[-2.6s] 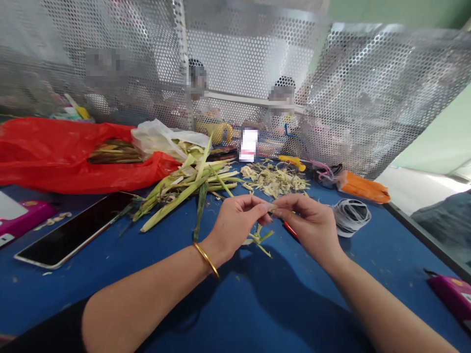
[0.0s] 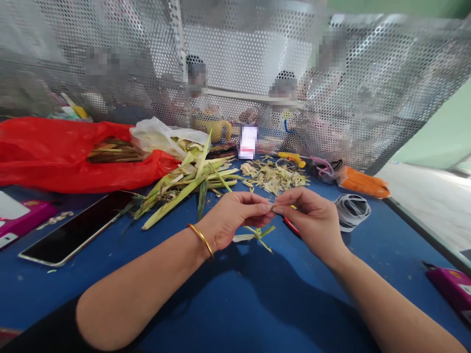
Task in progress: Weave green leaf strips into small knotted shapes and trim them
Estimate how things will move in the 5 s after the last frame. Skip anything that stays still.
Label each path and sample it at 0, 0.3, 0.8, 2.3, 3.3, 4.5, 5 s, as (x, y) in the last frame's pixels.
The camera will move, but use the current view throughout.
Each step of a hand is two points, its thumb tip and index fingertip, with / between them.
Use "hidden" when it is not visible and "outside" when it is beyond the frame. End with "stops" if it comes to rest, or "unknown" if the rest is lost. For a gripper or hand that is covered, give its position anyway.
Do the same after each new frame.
scissors with red and yellow handles: (290, 225) (290, 225) (290, 225) (290, 225) (298, 211) stops
small folded pale leaf piece: (272, 206) (273, 206) (274, 208) (280, 203) (268, 188) (268, 180) (267, 181)
left hand: (277, 207)/(270, 208) (276, 206)/(271, 206) (273, 207)/(275, 208) (279, 204)/(280, 203) (268, 187)/(267, 186) (267, 181)/(266, 178) (265, 181)/(264, 179)
right hand: (276, 207)/(279, 205) (276, 207)/(279, 200) (274, 208)/(275, 206) (282, 200)/(282, 206) (313, 221)/(300, 194) (285, 217)/(285, 211) (283, 217)/(280, 215)

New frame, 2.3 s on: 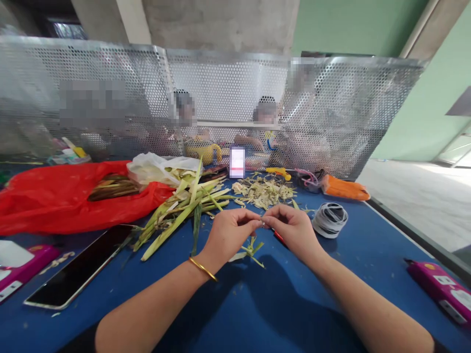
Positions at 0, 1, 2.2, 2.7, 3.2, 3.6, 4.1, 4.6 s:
scissors with red and yellow handles: (279, 237) (284, 225) (281, 226) (279, 228) (274, 232) (272, 242) stops
spool of grey thread: (330, 220) (330, 220) (330, 220) (330, 220) (330, 220) (330, 220) (343, 203) (318, 168)
small folded pale leaf piece: (262, 221) (253, 207) (252, 200) (252, 200) (251, 198) (253, 201) (261, 211) (261, 205)
left hand: (261, 222)/(263, 221) (253, 206)/(252, 205) (252, 201)/(250, 198) (250, 201)/(250, 199) (251, 199)/(250, 196) (256, 201)/(254, 203) (261, 210)/(260, 208) (264, 202)/(263, 211)
right hand: (263, 218)/(265, 223) (298, 232)/(285, 207) (269, 232)/(270, 226) (267, 232)/(267, 231) (277, 234)/(280, 227) (299, 213)/(302, 207) (337, 204)/(344, 188) (314, 181)/(319, 153)

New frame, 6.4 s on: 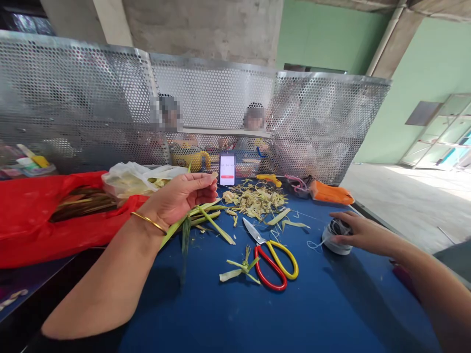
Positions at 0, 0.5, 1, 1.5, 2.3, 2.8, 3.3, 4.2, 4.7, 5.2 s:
scissors with red and yellow handles: (268, 255) (268, 255) (268, 255) (268, 255) (296, 275) (301, 279) (301, 279) (307, 284) (291, 265) (330, 309)
small folded pale leaf piece: (216, 176) (211, 175) (230, 189) (256, 210) (237, 190) (250, 203) (244, 205) (245, 204) (247, 207) (269, 224)
thin grey thread strand: hidden hidden hidden (275, 237) (275, 237) (281, 226) (304, 248) stops
short green leaf strip: (280, 218) (278, 216) (305, 214) stops
left hand: (214, 181)/(215, 183) (210, 180)/(207, 185) (232, 190)/(231, 193) (258, 213)/(255, 216) (238, 192)/(237, 197) (252, 205)/(248, 208) (246, 206)/(244, 208) (246, 205)/(245, 207) (247, 206)/(247, 209) (267, 225)/(265, 228)
right hand: (332, 235)/(327, 216) (295, 219)/(281, 211) (301, 196)/(297, 201) (262, 222)/(261, 221) (307, 271)/(298, 262) (279, 197)/(281, 208) (302, 214)/(300, 204) (321, 260)/(297, 277) (286, 245)/(280, 259) (307, 271)/(297, 259)

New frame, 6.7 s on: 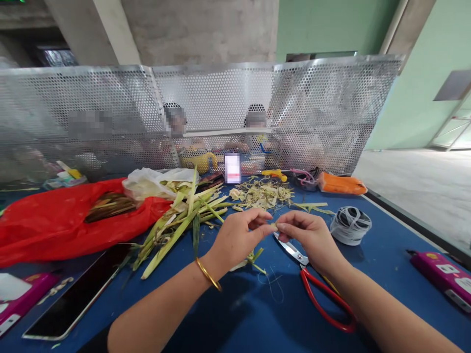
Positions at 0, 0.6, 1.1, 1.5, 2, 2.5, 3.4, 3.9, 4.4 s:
knotted green leaf shape: (252, 260) (252, 260) (254, 259) (241, 225) (250, 235) (249, 227) (260, 238) (264, 240) (268, 242)
small folded pale leaf piece: (274, 227) (268, 231) (267, 236) (264, 234) (267, 232) (295, 206) (268, 246) (265, 240) (265, 240)
thin grey thread strand: (275, 284) (275, 284) (275, 284) (281, 265) (286, 244) (291, 227) hidden hidden hidden
left hand: (272, 225)/(272, 223) (269, 227)/(269, 232) (256, 266)/(254, 249) (243, 218)/(243, 225) (254, 227)/(254, 234) (245, 223)/(247, 221) (255, 227)/(259, 233) (263, 236)/(267, 233) (267, 241)/(274, 238)
right hand: (276, 225)/(278, 227) (276, 234)/(268, 236) (272, 232)/(276, 242) (268, 229)/(270, 239) (268, 227)/(272, 236) (299, 206)/(299, 213) (273, 242)/(276, 251) (269, 236)/(270, 242) (268, 237)/(271, 243)

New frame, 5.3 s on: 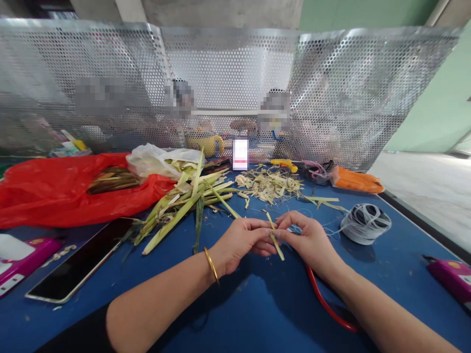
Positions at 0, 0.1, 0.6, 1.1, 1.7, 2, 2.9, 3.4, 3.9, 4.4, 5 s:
scissors with red and yellow handles: (315, 284) (315, 284) (315, 284) (315, 284) (315, 284) (315, 284) (315, 284) (315, 284) (315, 284) (321, 268) (324, 275)
knotted green leaf shape: (273, 234) (273, 234) (269, 229) (279, 237) (279, 232) (278, 231) (276, 235) (271, 237) (271, 232) (258, 223) (259, 225)
small folded pale leaf piece: (274, 231) (274, 232) (277, 228) (280, 225) (284, 221) (286, 221) (285, 226) (281, 231) (282, 225) (268, 213) (267, 215)
thin grey thread strand: hidden hidden hidden hidden hidden hidden hidden hidden (300, 225) (300, 225) (289, 219)
left hand: (279, 232)/(281, 231) (277, 230)/(280, 229) (273, 229)/(277, 235) (277, 234)/(281, 233) (283, 233)/(279, 228) (282, 230)/(276, 226) (283, 233)/(280, 237) (278, 235)/(276, 238) (274, 227)/(275, 235) (262, 219)/(264, 226) (262, 221)/(264, 228)
right hand: (275, 229)/(281, 235) (277, 227)/(280, 231) (278, 233)/(272, 240) (278, 226)/(285, 230) (281, 223)/(286, 211) (282, 224)/(286, 213) (283, 226)/(285, 216) (280, 229)/(276, 236) (291, 222)/(288, 217) (337, 269)/(332, 270) (294, 221)/(298, 225)

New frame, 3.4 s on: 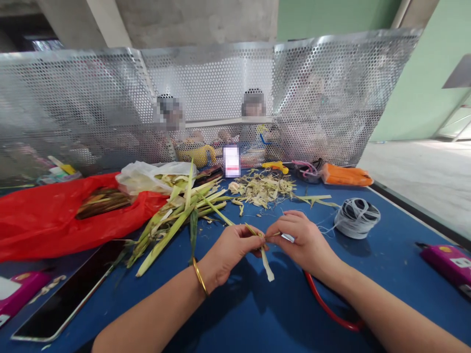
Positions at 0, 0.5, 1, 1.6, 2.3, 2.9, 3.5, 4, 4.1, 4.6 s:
scissors with red and yellow handles: (314, 287) (314, 287) (318, 268) (321, 275) stops
knotted green leaf shape: (263, 243) (263, 238) (251, 229) (251, 232) (248, 206) (250, 215) (247, 213) (254, 215) stops
small folded pale leaf piece: (272, 235) (273, 229) (259, 219) (259, 221) (253, 198) (260, 204) (259, 206) (258, 208) (265, 205) (262, 207)
thin grey thread strand: hidden (290, 228) (290, 228) (280, 222) (279, 217) (263, 222) (272, 216) stops
left hand: (269, 240)/(269, 243) (265, 233)/(267, 241) (254, 226)/(257, 233) (254, 228)/(257, 234) (251, 196)/(256, 201) (254, 210)/(258, 215) (251, 205)/(253, 210) (256, 205)/(263, 208) (260, 209)/(268, 212) (258, 212)/(259, 217)
right hand: (272, 234)/(268, 242) (281, 226)/(278, 221) (333, 267)/(329, 269) (287, 224)/(293, 226) (278, 182)/(286, 187) (253, 209)/(262, 215) (274, 197)/(281, 204) (270, 200)/(275, 207) (266, 203)/(271, 209) (271, 204)/(273, 211)

